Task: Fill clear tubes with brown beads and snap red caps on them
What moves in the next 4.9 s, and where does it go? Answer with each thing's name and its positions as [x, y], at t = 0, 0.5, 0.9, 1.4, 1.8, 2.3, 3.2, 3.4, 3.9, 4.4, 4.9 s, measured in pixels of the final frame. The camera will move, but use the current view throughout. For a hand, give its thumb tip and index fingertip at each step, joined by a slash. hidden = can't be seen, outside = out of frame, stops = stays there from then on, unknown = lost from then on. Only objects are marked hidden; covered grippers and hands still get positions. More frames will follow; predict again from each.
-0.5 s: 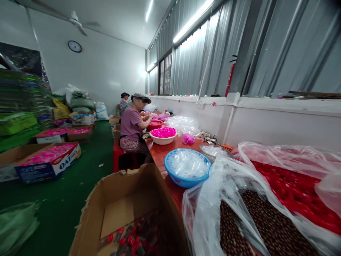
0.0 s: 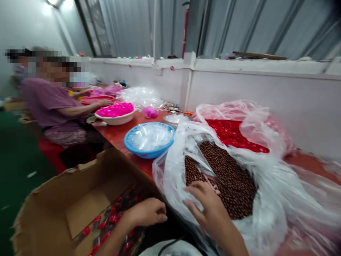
handful of red caps: hidden hidden hidden hidden [228, 133] [235, 137] [224, 163] stops
clear plastic tube: hidden hidden hidden hidden hidden hidden [201, 173] [202, 175] [199, 183] [213, 195] [214, 191]
left hand: [169, 220]/[168, 218] [195, 157]/[197, 151] [199, 154]/[194, 141] [222, 135]/[223, 134] [228, 125]/[220, 123] [238, 131]/[237, 131] [202, 175]/[200, 170] [201, 180]/[203, 170] [199, 181]/[200, 178] [211, 194]/[212, 191] [213, 192]/[211, 187]
right hand: [188, 205]/[185, 192] [177, 211]/[178, 188] [188, 210]/[189, 186] [237, 141]/[238, 136] [239, 133]/[249, 132] [237, 140]/[241, 129] [223, 200]/[215, 191] [210, 200]/[204, 194] [228, 215]/[220, 209] [229, 218]/[222, 211] [235, 205]/[229, 198]

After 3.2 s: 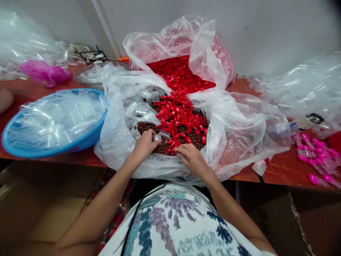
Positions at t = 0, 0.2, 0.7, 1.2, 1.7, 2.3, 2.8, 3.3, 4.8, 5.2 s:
clear plastic tube: [157, 138] [160, 138] [158, 147] [174, 150] [173, 148] [169, 145] [173, 148] [174, 151] [167, 153] [166, 155]
red cap: hidden hidden hidden hidden hidden [180, 141] [186, 146] [183, 142] [168, 145] [167, 146]
left hand: [159, 140]/[156, 135] [160, 144]/[160, 133] [158, 146]/[158, 142] [173, 151]/[173, 147] [172, 150]/[170, 146] [168, 151]/[167, 145] [173, 153]/[174, 145] [174, 155]/[174, 148] [165, 141]/[171, 138] [164, 142]/[172, 139]
right hand: [181, 153]/[173, 150] [171, 158]/[165, 155] [187, 160]/[182, 159] [189, 161]/[183, 159] [192, 151]/[186, 148] [184, 141]/[181, 138] [188, 142]/[190, 140] [184, 147]/[184, 140] [178, 152]/[178, 139] [186, 148]/[183, 147]

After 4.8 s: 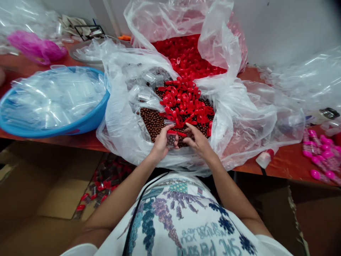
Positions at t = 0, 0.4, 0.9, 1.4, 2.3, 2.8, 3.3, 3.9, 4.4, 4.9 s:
clear plastic tube: [171, 140] [170, 142] [171, 144] [174, 147] [168, 142] [170, 147] [207, 128] [205, 131] stops
red cap: [172, 132] [171, 133] [173, 136] [175, 139] [170, 133] [171, 139] [210, 122] [208, 126] stops
clear plastic tube: [169, 122] [169, 122] [169, 122] [169, 122] [169, 122] [169, 122] [167, 121] [161, 132] [181, 135] [184, 132]
left hand: [170, 127]/[176, 125] [169, 129]/[177, 126] [171, 131]/[179, 128] [172, 130]/[181, 130] [163, 123]/[177, 125] [170, 132]/[176, 128] [172, 125]/[171, 122] [161, 132]/[163, 131] [181, 134]/[182, 134] [185, 133]/[183, 130]
right hand: [183, 140]/[183, 126] [190, 136]/[187, 136] [189, 137]/[188, 137] [177, 138]/[173, 138] [168, 150]/[172, 128] [169, 153]/[170, 135] [205, 131]/[213, 115] [184, 134]/[177, 127] [201, 126]/[203, 124] [200, 130]/[203, 125]

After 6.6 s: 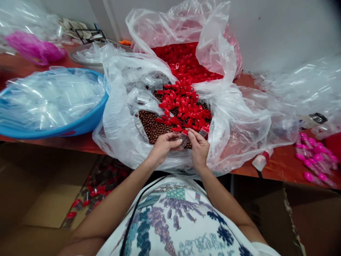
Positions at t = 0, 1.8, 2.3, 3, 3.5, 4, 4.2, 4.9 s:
clear plastic tube: [183, 140] [175, 147] [175, 148] [174, 147] [172, 147] [172, 152] [179, 143] [210, 127]
red cap: [185, 132] [174, 140] [176, 139] [174, 139] [172, 139] [172, 144] [179, 135] [211, 122]
left hand: [183, 142]/[182, 136] [168, 131]/[174, 127] [171, 130]/[176, 125] [167, 129]/[176, 125] [173, 135]/[177, 126] [175, 138]/[178, 132] [175, 130]/[178, 128] [153, 113]/[153, 109]
right hand: [191, 134]/[188, 129] [172, 153]/[174, 138] [181, 144]/[176, 136] [171, 157]/[175, 137] [173, 156]/[178, 135] [172, 159]/[173, 139] [179, 150]/[183, 131] [183, 131]/[179, 127]

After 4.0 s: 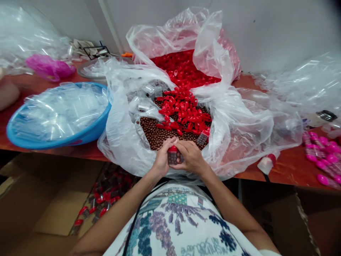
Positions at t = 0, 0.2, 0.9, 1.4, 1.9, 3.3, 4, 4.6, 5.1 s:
clear plastic tube: [173, 157] [179, 148] [209, 132] stops
red cap: [173, 149] [180, 140] [210, 126] stops
clear plastic tube: hidden hidden [153, 115] [152, 129] [178, 141] [185, 147] [185, 142] [182, 146] [180, 145]
red cap: hidden hidden hidden [188, 131] [196, 136] [207, 140] [196, 135] [181, 137] [182, 140]
left hand: [174, 143]/[177, 137] [175, 136]/[178, 133] [154, 119]/[154, 115] [151, 131]/[152, 128] [178, 143]/[178, 142] [186, 147]/[183, 143] [184, 148]/[186, 141] [182, 151]/[183, 146] [179, 150]/[181, 144]
right hand: [173, 164]/[173, 145] [179, 155]/[182, 136] [183, 136]/[179, 132] [187, 134]/[185, 129] [198, 136]/[200, 125] [207, 142]/[211, 139] [201, 141]/[200, 134] [187, 141]/[185, 136] [183, 149]/[182, 136]

